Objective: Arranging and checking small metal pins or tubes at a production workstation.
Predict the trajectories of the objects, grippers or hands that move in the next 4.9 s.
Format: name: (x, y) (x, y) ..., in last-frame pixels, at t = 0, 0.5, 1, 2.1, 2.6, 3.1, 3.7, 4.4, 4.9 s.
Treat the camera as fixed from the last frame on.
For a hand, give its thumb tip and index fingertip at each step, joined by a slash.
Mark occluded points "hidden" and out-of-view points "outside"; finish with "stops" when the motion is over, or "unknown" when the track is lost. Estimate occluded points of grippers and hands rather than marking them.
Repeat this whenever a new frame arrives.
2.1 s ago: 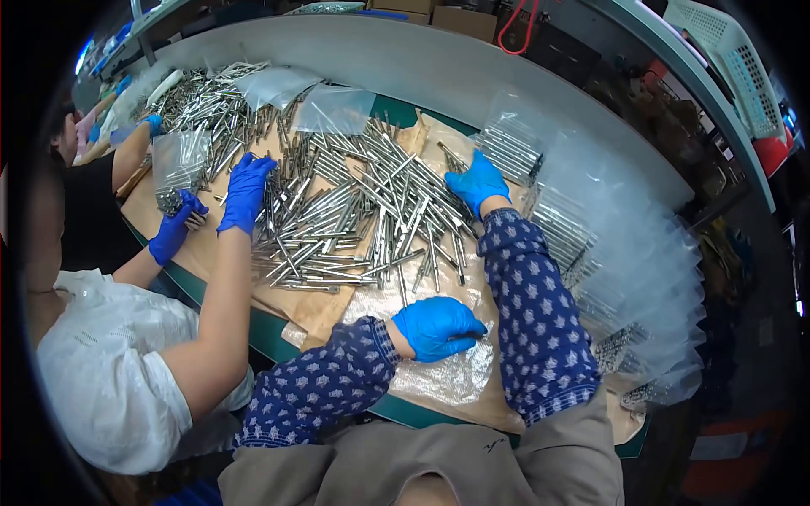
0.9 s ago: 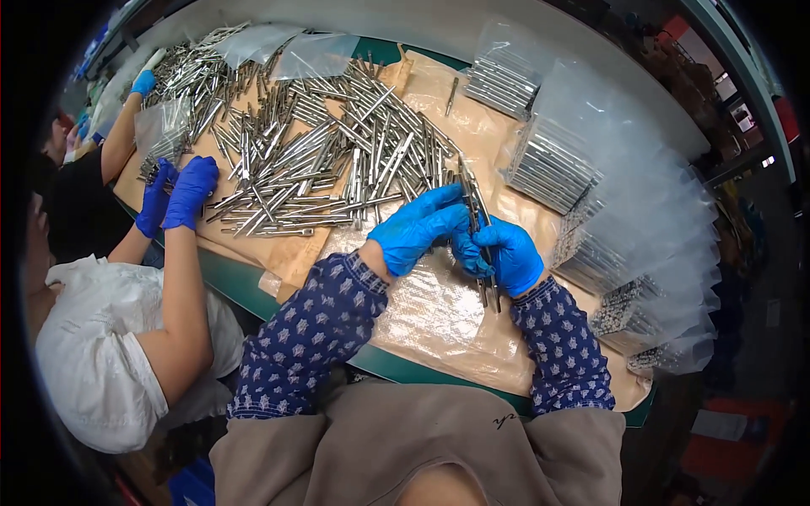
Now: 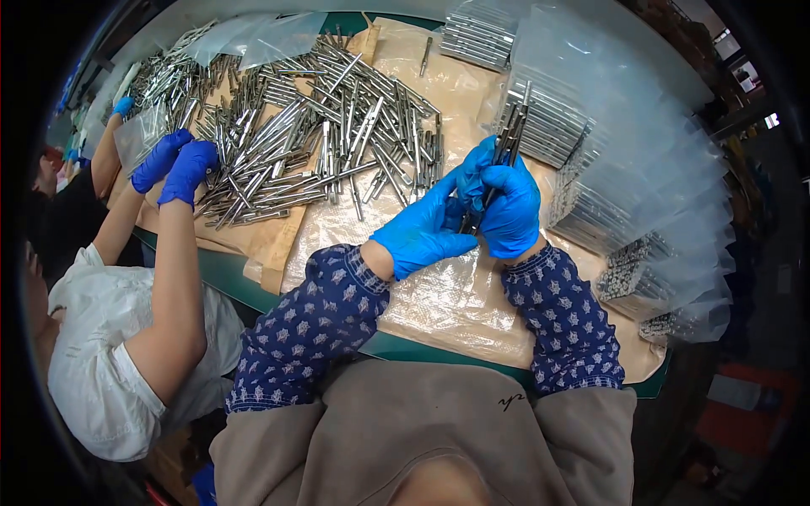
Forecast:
bundle of steel pins: (499, 162) (497, 159) (544, 133) (476, 246) (479, 262) (473, 278) (470, 287) (468, 285) (475, 282)
small bunch of steel pins: hidden hidden hidden (428, 173) (428, 173) (428, 173) (428, 173) (446, 153) (469, 135)
left hand: (477, 243)/(471, 171) (473, 233)/(475, 175) (456, 214)/(470, 224) (491, 279)/(501, 275) (486, 276)/(506, 256) (478, 297)/(514, 272) (474, 294)/(509, 282) (477, 290)/(509, 279) (482, 290)/(511, 276)
right hand: (486, 172)/(476, 163) (479, 170)/(472, 161) (535, 133)/(507, 134) (478, 144)/(458, 129) (442, 124)/(433, 116) (458, 149)/(482, 154) (471, 197)/(456, 185) (431, 165)/(463, 148) (469, 154)/(470, 139)

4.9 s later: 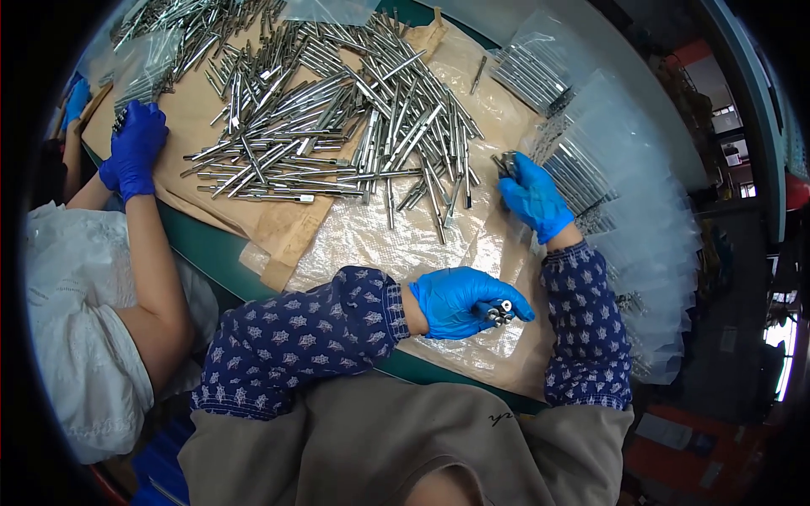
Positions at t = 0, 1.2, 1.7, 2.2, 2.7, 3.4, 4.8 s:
bundle of steel pins: (500, 312) (454, 229) (438, 243) (491, 268) (491, 272) (510, 268) (507, 261)
small bunch of steel pins: (506, 167) (496, 212) hidden hidden hidden hidden hidden
left hand: (500, 319)/(531, 311) (468, 191)/(490, 186) (438, 183)/(462, 181) (479, 287)/(501, 266) (455, 275)/(474, 256) (543, 289)/(567, 247) (530, 274)/(564, 267)
right hand: (498, 184)/(499, 168) (479, 211)/(467, 199) (404, 188)/(443, 143) (460, 286)/(474, 229) (474, 285)/(477, 261) (458, 286)/(475, 236) (463, 276)/(467, 231)

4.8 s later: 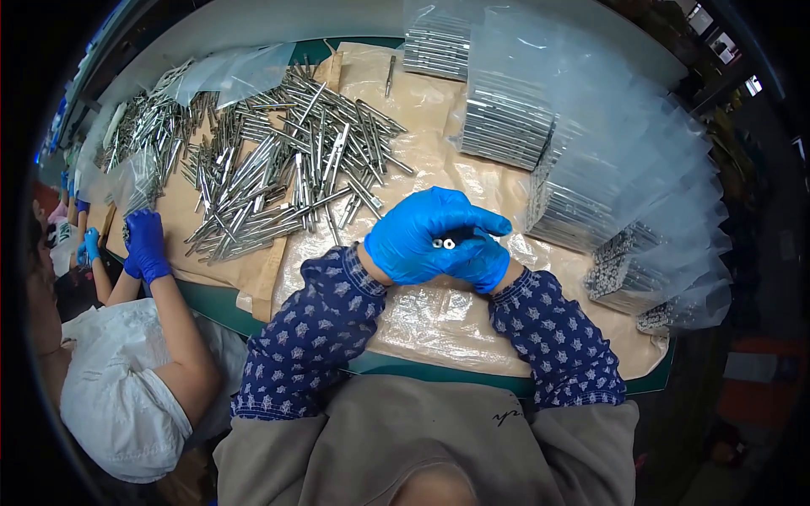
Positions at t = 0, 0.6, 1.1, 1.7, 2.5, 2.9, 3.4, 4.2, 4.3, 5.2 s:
bundle of steel pins: (447, 242) (447, 245) (454, 229) (458, 256) (470, 260) (478, 260) (484, 259) (502, 272) (504, 277) (494, 275)
left hand: (469, 247)/(502, 226) (482, 262)/(508, 225) (478, 248)/(480, 215) (495, 268)/(498, 239) (498, 273)/(492, 240) (498, 277)/(491, 242) (505, 286)/(499, 239) (513, 308)/(511, 251) (512, 312)/(510, 254) (510, 314)/(508, 248)
right hand: (417, 270)/(407, 226) (422, 267)/(412, 227) (421, 261)/(422, 214) (451, 277)/(444, 243) (452, 293)/(449, 250) (456, 289)/(454, 255) (476, 281)/(459, 264) (499, 268)/(469, 277) (499, 270)/(470, 279) (502, 288)/(476, 291)

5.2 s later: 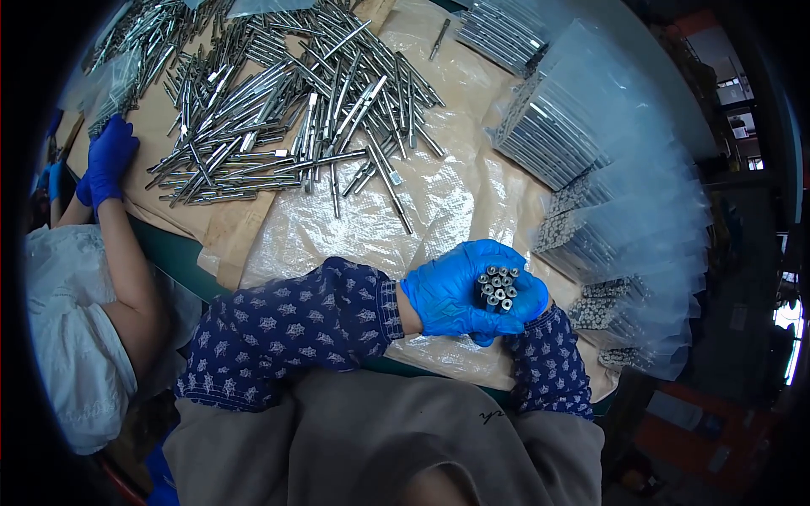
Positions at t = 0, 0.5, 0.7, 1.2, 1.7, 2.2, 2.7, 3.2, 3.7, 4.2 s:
bundle of steel pins: (497, 287) (493, 262) (482, 318) (483, 261) (481, 261) (479, 257) (454, 229) (421, 210) (428, 217) (425, 224)
small bunch of steel pins: hidden hidden hidden hidden hidden hidden (503, 256) (516, 229) (541, 231) (535, 240)
left hand: (511, 335)/(527, 270) (502, 312)/(539, 248) (460, 284)/(514, 275) (477, 291)/(488, 261) (468, 275)/(491, 239) (474, 275)/(497, 241) (465, 256)/(476, 237) (442, 193)/(459, 171) (436, 188)/(469, 184) (433, 223)/(472, 204)
right hand: (497, 299)/(467, 294) (480, 302)/(457, 294) (464, 303)/(457, 304) (495, 292)/(509, 250) (439, 269)/(454, 234) (453, 281)/(451, 231) (477, 249)/(467, 218) (494, 223)/(486, 198) (535, 216)/(512, 190) (520, 228)/(490, 199)

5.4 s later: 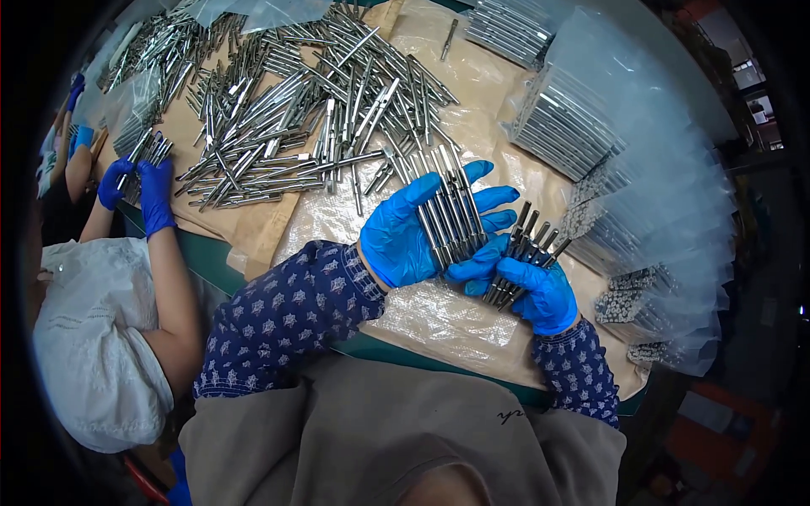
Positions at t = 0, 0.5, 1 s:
bundle of steel pins: (447, 206) (422, 178) hidden
small bunch of steel pins: (524, 258) (539, 246) (547, 257)
left hand: (435, 165)/(490, 165) (384, 130)/(460, 134) unknown
right hand: (507, 265)/(482, 250) (585, 229)/(515, 192) (605, 225)/(527, 187)

